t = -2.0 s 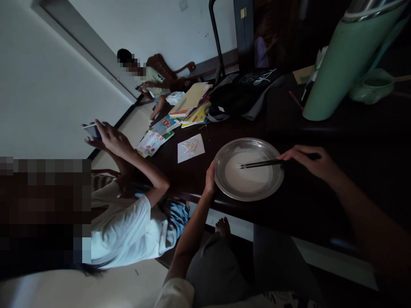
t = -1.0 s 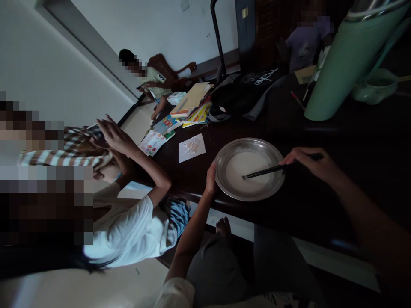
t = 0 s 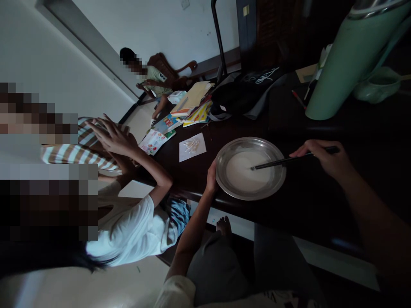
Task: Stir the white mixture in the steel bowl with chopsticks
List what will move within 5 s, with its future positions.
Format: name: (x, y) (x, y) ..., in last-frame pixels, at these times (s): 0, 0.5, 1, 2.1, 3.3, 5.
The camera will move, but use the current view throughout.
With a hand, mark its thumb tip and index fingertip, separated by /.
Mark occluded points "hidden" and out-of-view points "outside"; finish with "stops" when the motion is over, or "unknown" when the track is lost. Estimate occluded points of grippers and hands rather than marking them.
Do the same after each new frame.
pair of black chopsticks: (295, 159) (285, 166) (282, 160) (281, 160) (286, 158) (296, 161)
right hand: (297, 145)/(293, 159) (292, 148)/(290, 162) (292, 149)/(288, 160) (290, 150)/(287, 160) (293, 147)/(290, 159) (299, 144)/(295, 160)

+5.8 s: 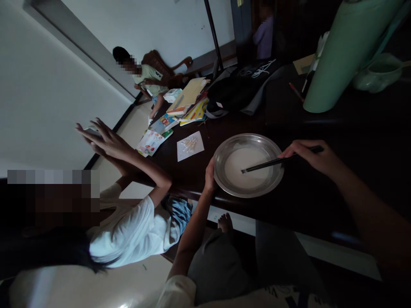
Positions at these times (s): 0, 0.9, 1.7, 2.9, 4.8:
pair of black chopsticks: (283, 160) (279, 157) (286, 153) (290, 152) (282, 155)

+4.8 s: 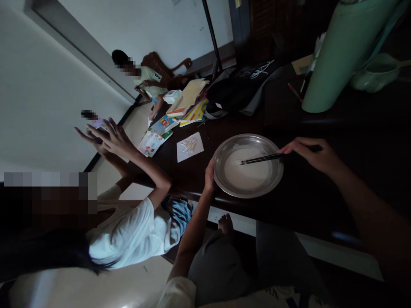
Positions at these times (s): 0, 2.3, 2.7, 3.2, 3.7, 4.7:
pair of black chopsticks: (281, 155) (287, 153) (279, 156) (293, 155) (284, 159) (292, 155)

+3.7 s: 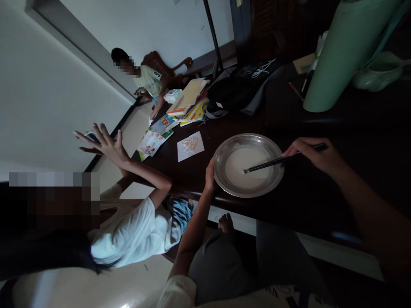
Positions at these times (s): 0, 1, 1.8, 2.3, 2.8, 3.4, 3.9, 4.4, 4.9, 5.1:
pair of black chopsticks: (286, 158) (294, 154) (297, 154) (285, 160) (280, 158) (284, 161) (278, 160) (289, 151) (295, 155) (285, 152)
right hand: (292, 141)/(291, 155) (294, 138)/(294, 153) (300, 134)/(298, 151) (291, 141)/(291, 157) (288, 145)/(286, 157) (291, 143)/(290, 157) (287, 147)/(285, 158) (294, 138)/(292, 152) (298, 135)/(297, 152) (292, 141)/(290, 154)

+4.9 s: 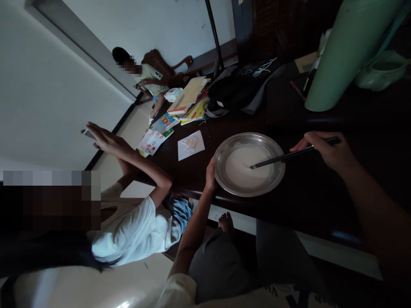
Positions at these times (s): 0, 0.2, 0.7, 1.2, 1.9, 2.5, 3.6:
pair of black chopsticks: (295, 154) (286, 152) (294, 155) (279, 159) (294, 154) (283, 154) (285, 153)
right hand: (299, 134)/(297, 152) (292, 141)/(290, 153) (296, 137)/(294, 153) (288, 144)/(287, 156) (295, 138)/(293, 153) (289, 143)/(287, 154) (290, 142)/(288, 153)

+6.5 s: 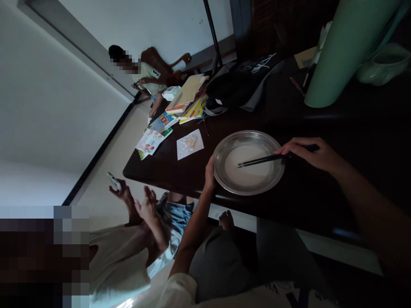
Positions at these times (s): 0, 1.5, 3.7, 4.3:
pair of black chopsticks: (279, 157) (284, 153) (290, 159) (283, 159)
right hand: (285, 145)/(283, 154) (290, 142)/(289, 154) (298, 140)/(295, 156) (293, 146)/(288, 157)

